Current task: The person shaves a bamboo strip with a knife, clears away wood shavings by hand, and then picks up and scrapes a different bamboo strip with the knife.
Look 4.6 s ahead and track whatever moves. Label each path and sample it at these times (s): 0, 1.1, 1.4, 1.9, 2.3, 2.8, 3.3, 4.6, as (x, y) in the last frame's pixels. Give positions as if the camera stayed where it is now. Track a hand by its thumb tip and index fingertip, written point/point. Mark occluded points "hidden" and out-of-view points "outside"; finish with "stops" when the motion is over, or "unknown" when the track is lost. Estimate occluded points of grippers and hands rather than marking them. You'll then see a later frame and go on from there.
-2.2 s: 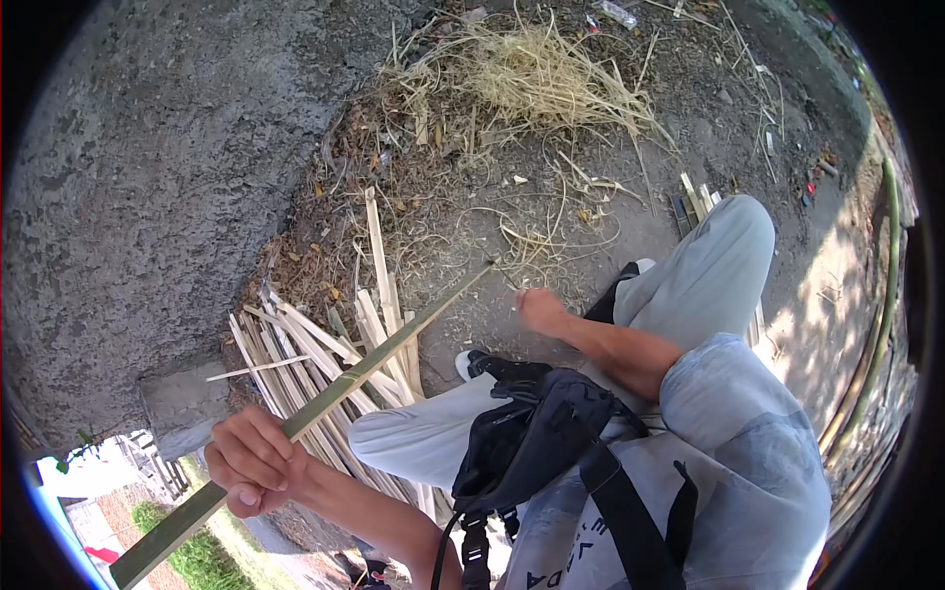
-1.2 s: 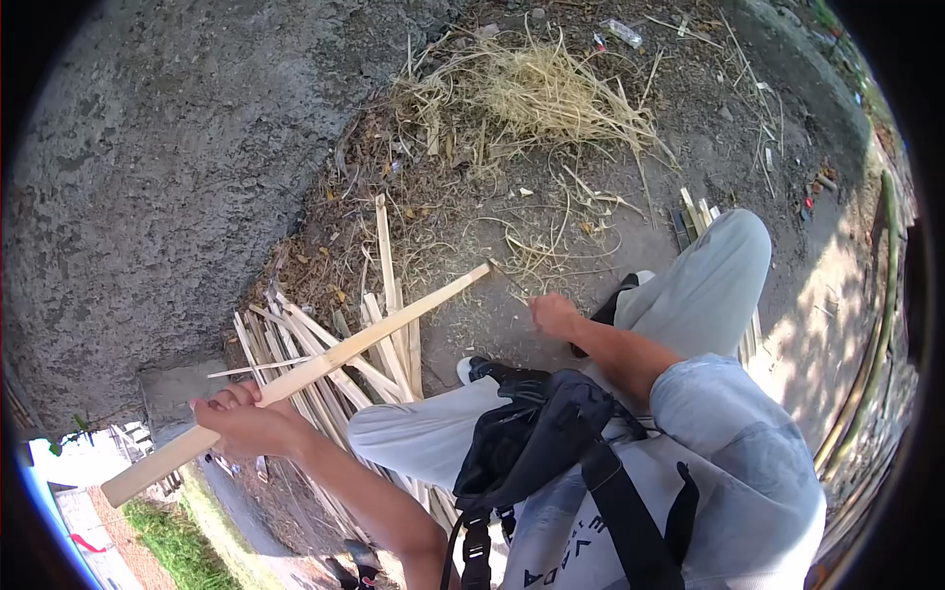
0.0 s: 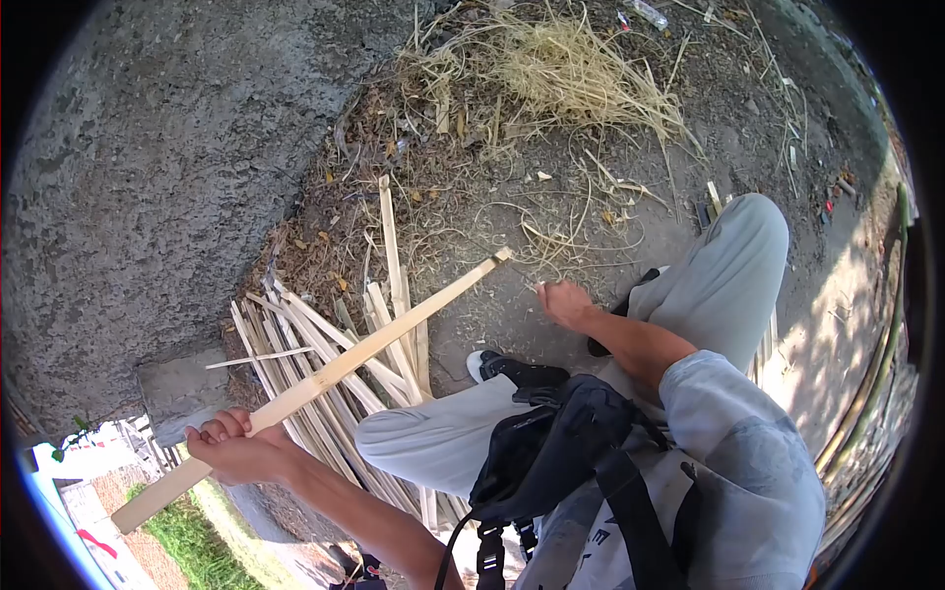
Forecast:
flat bamboo strip, green on one side: (343, 366) (343, 369) (338, 380) (329, 394) (330, 416) (316, 496) (294, 560) (258, 467)
long knife with wooden handle: (520, 274) (534, 273) (536, 276) (529, 276) (528, 269) (527, 265) (567, 211) (594, 238)
left hand: (190, 430)/(213, 440) (188, 426)/(209, 435) (196, 435)/(216, 442) (198, 439)/(220, 449) (200, 459)/(236, 477) (167, 581)/outside outside (93, 441)/(147, 467)
right hand: (543, 286)/(555, 300) (552, 289)/(564, 299) (554, 292)/(565, 305) (550, 292)/(563, 303) (551, 293)/(560, 295) (560, 295)/(558, 288) (581, 247)/(586, 274) (601, 271)/(613, 297)

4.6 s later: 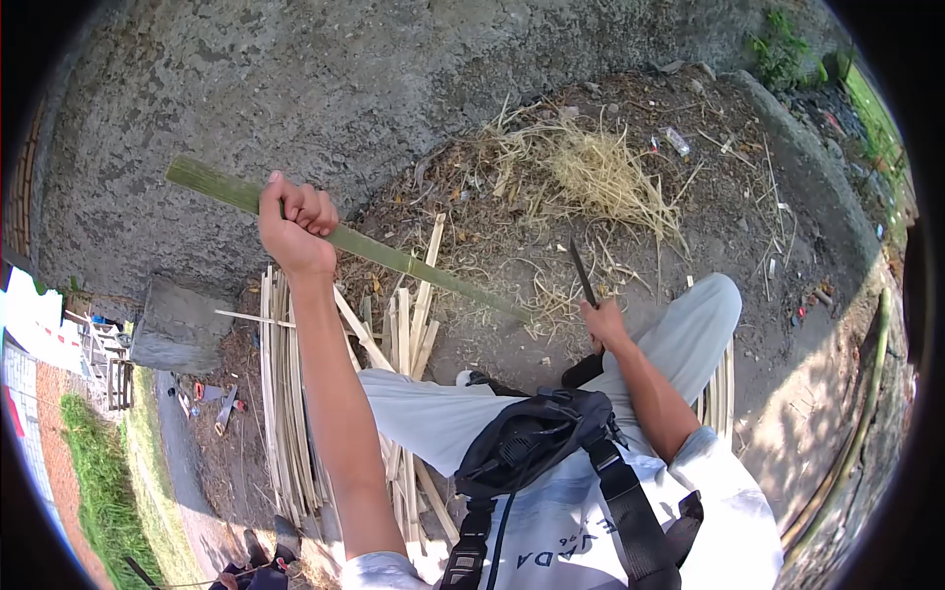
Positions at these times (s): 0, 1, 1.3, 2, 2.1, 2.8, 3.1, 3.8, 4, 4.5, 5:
flat bamboo strip, green on one side: (369, 249) (382, 280) (396, 276) (363, 215) (368, 213) (379, 193) (408, 199) (470, 169) (472, 167) (578, 154) (622, 197)
long knife with wooden handle: (583, 277) (507, 299) (511, 300) (524, 289) (528, 282) (584, 225) (575, 211) (527, 202) (524, 206) (578, 172) (665, 173)
left hand: (272, 174)/(288, 215) (241, 239)/(267, 264) (250, 233)/(280, 261) (307, 153)/(324, 202) (326, 143)/(337, 197) (339, 126)/(377, 149) (393, 135)/(404, 148) (402, 141)/(384, 108) (407, 138)/(398, 118) (237, 223)/(257, 212) (402, 494)/(413, 497)
right hand: (583, 301)/(589, 325) (513, 323)/(520, 343) (521, 319)/(527, 341) (538, 314)/(551, 319) (544, 312)/(559, 319) (585, 275)/(597, 295) (553, 279)/(575, 284) (496, 262)/(522, 255) (495, 263)/(521, 257) (549, 233)/(570, 241) (620, 187)/(632, 194)

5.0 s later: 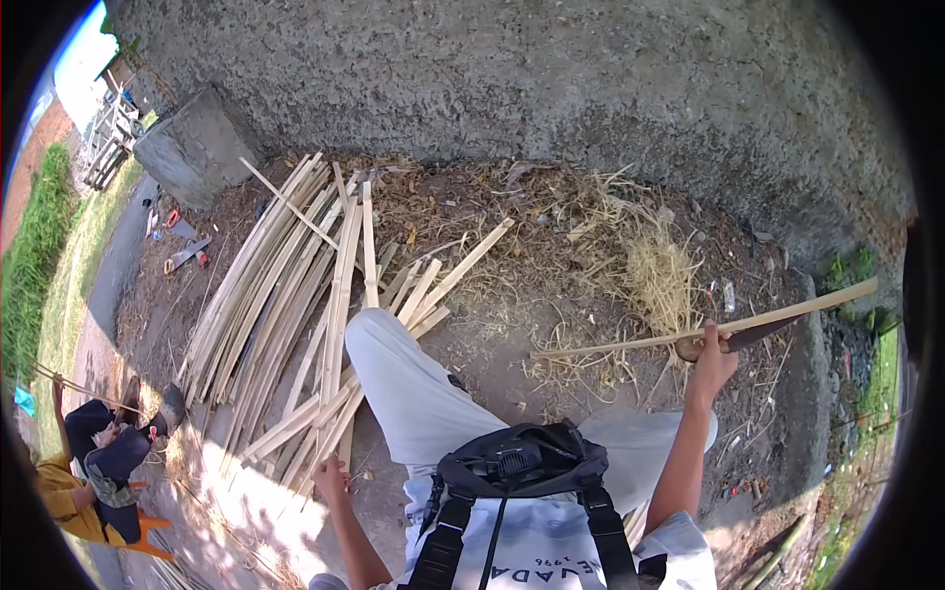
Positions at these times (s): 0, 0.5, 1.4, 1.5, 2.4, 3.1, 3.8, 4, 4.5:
flat bamboo strip, green on one side: (709, 330) (805, 264) (742, 511) (695, 521) (630, 540) (639, 526) (640, 521) (656, 507) hidden
long knife with wooden handle: (750, 336) (863, 274) (742, 508) (696, 519) (635, 541) (629, 531) (624, 516) (651, 511) (608, 250)
left hand: (329, 454)/(337, 461) (372, 464)/(377, 467) (383, 447)/(389, 455) (382, 452)/(388, 463) (340, 453)/(327, 440) (346, 455)/(336, 460) (364, 458)/(357, 460) (356, 454)/(349, 454) (530, 288)/(529, 267)
right hand: (713, 322)/(717, 333) (833, 252)/(832, 255) (721, 528)/(727, 531) (678, 541)/(686, 541) (612, 558)/(622, 559) (612, 549)/(618, 551) (615, 529)/(618, 533) (640, 523)/(641, 527) (610, 294)/(613, 292)

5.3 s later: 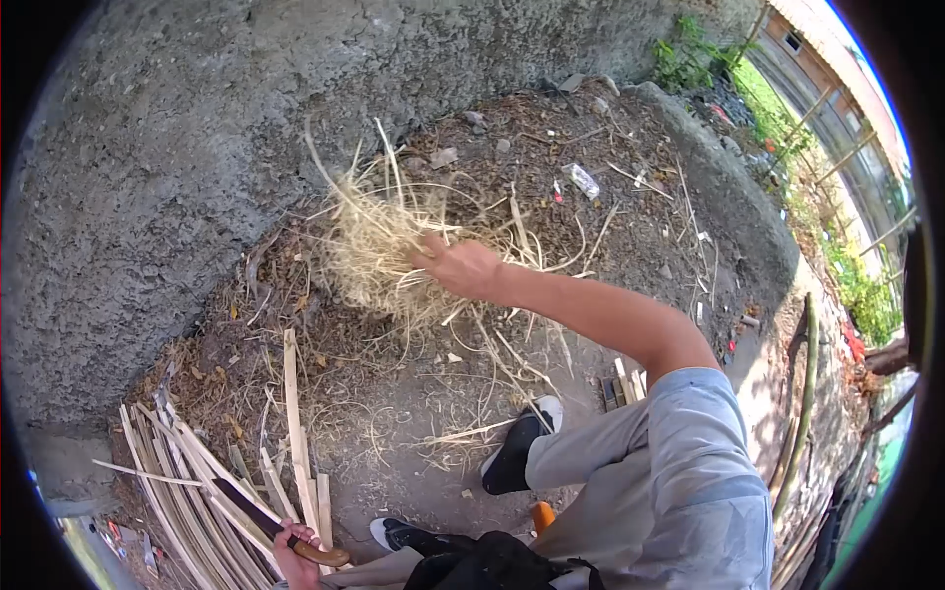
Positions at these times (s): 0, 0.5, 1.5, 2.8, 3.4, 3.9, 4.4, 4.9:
long knife with wooden handle: (263, 519) (254, 522) (265, 588) (321, 526) (543, 400) (655, 401) (778, 437) (769, 459)
left hand: (288, 528)/(289, 520) (270, 524)/(271, 517) (283, 586)/(285, 577) (320, 574)/(317, 553) outside outside outside outside
right hand: (451, 266)/(421, 250) outside/(761, 587) (434, 543)/(449, 528) (371, 553)/(387, 538) (539, 458)/(554, 456) (627, 464)/(647, 469) (732, 464)/(733, 473) (732, 476)/(736, 485)

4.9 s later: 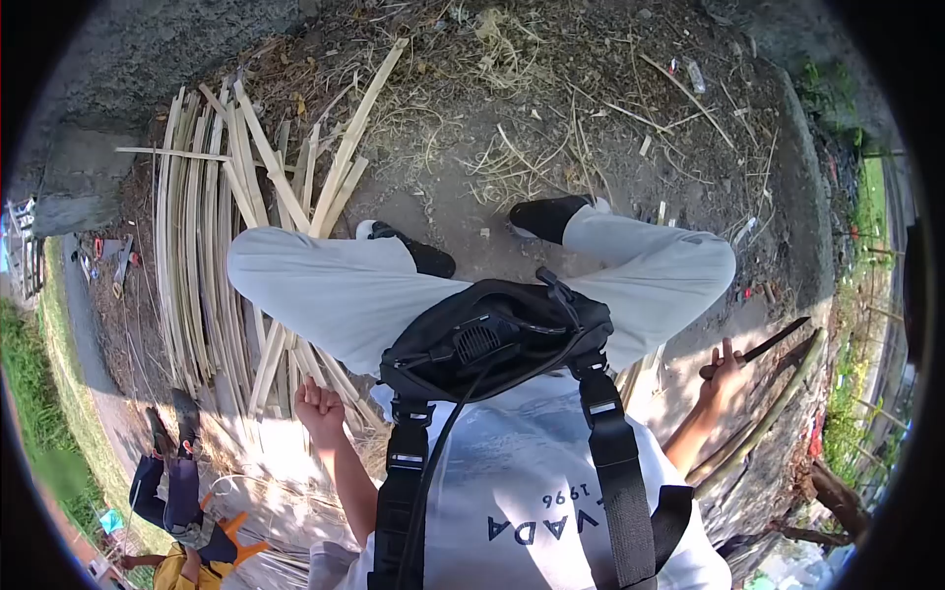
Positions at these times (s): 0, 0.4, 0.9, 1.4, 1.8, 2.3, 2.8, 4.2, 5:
long knife with wooden handle: (765, 345) (713, 373) (721, 359) (713, 354) hidden hidden hidden (683, 359) (674, 361)
long curved green bamboo strip: (269, 236) (269, 236) (249, 238) (219, 291) (164, 294) (164, 294) (164, 294) (164, 294) (166, 373)
left hand: (299, 384)/(308, 382) (347, 370)/(313, 371) (322, 362)/(300, 356) (289, 355)/(276, 353) (346, 349)/(322, 346) (458, 454)/(438, 441) (313, 323)/(290, 317) (261, 335)/(266, 343) (222, 408)/(214, 414)
right hand: (729, 341)/(728, 354) (702, 359)/(697, 374) (723, 348)/(715, 361) (722, 336)/(716, 351) (725, 337)/(719, 352) (719, 327)/(714, 340) (699, 321)/(697, 336) (685, 355)/(680, 348) (677, 351)/(670, 360)

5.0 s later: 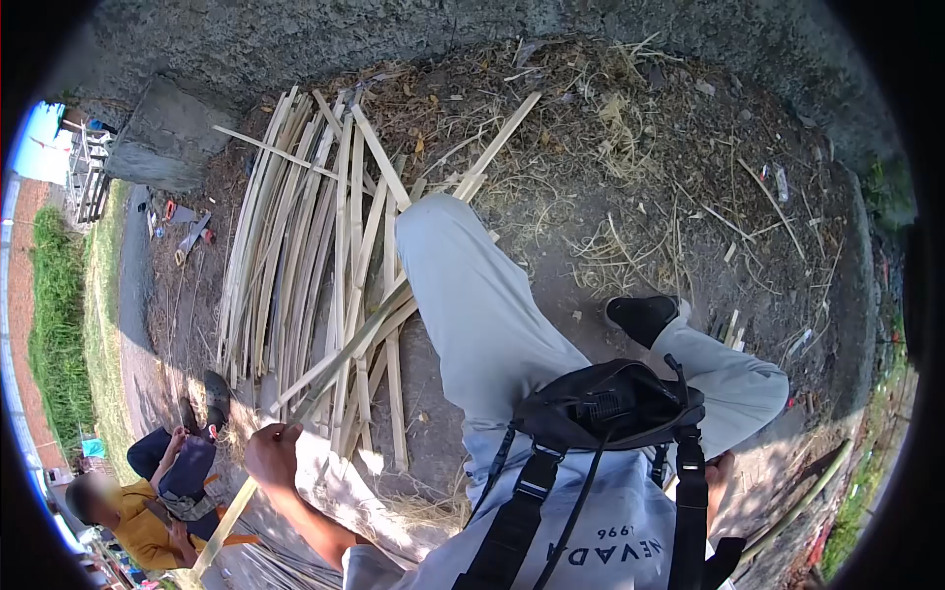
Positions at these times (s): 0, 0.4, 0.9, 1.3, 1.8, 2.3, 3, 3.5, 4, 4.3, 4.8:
long knife with wooden handle: (719, 463) (741, 447) (773, 490) (771, 509) (775, 522) (768, 511) (750, 523) (885, 420) (589, 229) (526, 245) (672, 184)
long curved green bamboo strip: (295, 417) (131, 429) (163, 276) (235, 184) (286, 155) (252, 202) (269, 154) (342, 96) (376, 106) (400, 95) (393, 110)
left hand: (297, 430)/(284, 433) (133, 444)/(120, 439) (138, 290)/(118, 282) (225, 206)/(201, 173) (322, 171)/(299, 145) (246, 219)/(221, 187) (257, 196)/(224, 152) (357, 107)/(326, 82) (376, 115)/(355, 108) (360, 124)/(347, 115) (353, 137)/(339, 128)
right hand: (723, 454)/(716, 461) (749, 435)/(746, 440) (775, 468)/(766, 472) (774, 487)/(765, 492) (776, 506)/(765, 510) (771, 499)/(763, 503) (760, 520)/(751, 523) (858, 450)/(845, 450) (606, 253)/(613, 267) (545, 262)/(554, 268) (683, 207)/(692, 216)

